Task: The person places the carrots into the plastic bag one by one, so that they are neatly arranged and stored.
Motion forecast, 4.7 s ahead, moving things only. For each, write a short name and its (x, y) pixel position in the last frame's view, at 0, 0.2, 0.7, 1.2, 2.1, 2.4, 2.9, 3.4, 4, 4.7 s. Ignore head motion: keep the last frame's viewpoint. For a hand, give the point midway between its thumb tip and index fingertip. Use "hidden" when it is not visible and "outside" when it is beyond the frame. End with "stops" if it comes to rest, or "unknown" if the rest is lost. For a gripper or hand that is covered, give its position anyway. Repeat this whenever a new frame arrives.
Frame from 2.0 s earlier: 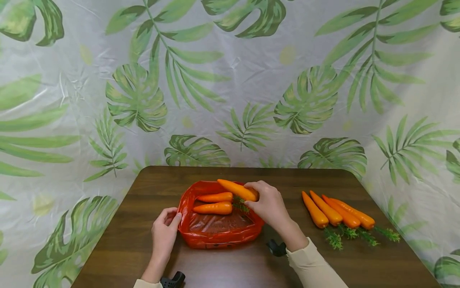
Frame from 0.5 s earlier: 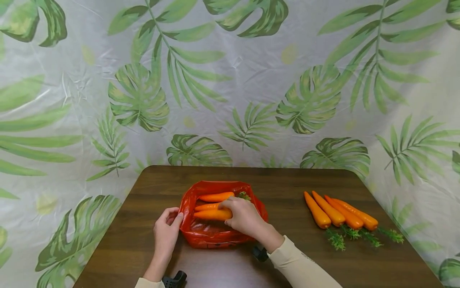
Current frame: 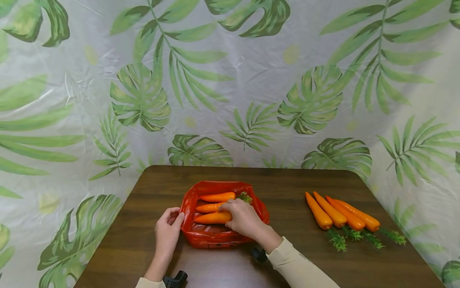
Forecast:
right hand: (225, 217) (226, 217) (226, 217) (227, 215) (241, 201) (249, 199) (264, 198) (279, 202) (294, 205) (310, 204)

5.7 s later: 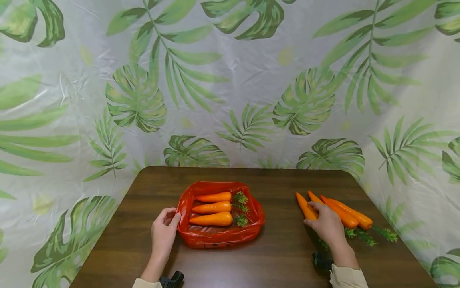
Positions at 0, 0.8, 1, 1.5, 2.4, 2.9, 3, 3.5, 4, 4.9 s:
orange carrot with green top: (308, 210) (304, 207) (304, 204) (298, 200) (287, 194) (277, 191) (274, 191) (261, 191) (250, 193) (233, 199)
right hand: (307, 211) (310, 208) (310, 206) (306, 204) (294, 197) (284, 194) (282, 194) (270, 195) (260, 196) (243, 202)

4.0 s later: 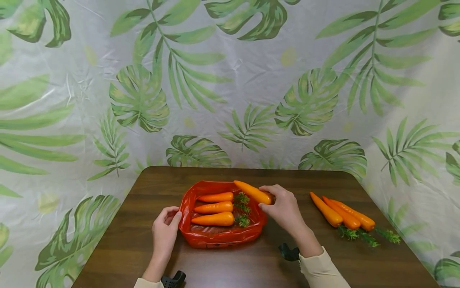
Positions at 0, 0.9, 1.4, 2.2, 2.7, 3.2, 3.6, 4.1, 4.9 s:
orange carrot with green top: (253, 193) (236, 199) (224, 205) (216, 220) (214, 224) (216, 228) (218, 229) stops
right hand: (262, 196) (245, 202) (235, 208) (226, 219) (223, 223) (228, 225) (231, 223) (240, 223) (246, 212)

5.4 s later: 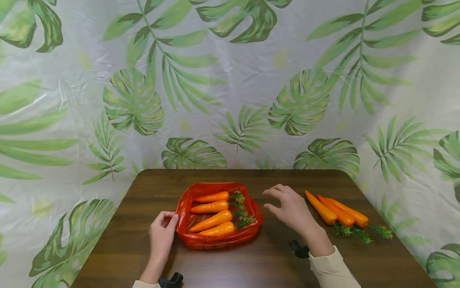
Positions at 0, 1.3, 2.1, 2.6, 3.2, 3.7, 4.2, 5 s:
orange carrot with green top: (321, 209) (321, 209) (319, 206) (317, 207) (315, 207) (315, 205) (314, 203) (306, 194)
right hand: (266, 200) (319, 204) (322, 211) (321, 211) (319, 212) (320, 208) (319, 204) (312, 196)

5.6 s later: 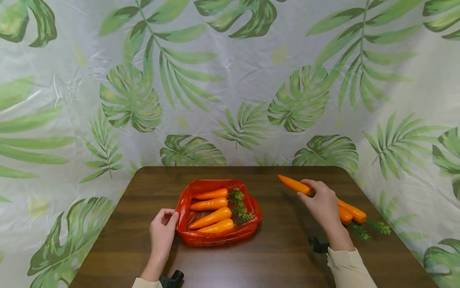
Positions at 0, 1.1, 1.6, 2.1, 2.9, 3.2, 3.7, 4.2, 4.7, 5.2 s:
orange carrot with green top: (295, 186) (261, 182) (247, 184) (232, 190) (215, 199) (211, 203) (210, 206) (208, 208) stops
right hand: (302, 187) (269, 183) (255, 185) (241, 190) (226, 198) (223, 200) (219, 202) (217, 205) (216, 204) (225, 198)

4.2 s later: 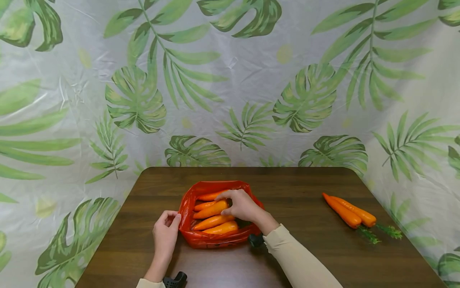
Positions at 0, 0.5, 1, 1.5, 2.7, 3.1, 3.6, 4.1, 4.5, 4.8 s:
right hand: (221, 206) (220, 205) (229, 199) (244, 195) (300, 197) (314, 199) (330, 203) (340, 208) (344, 212) (345, 212)

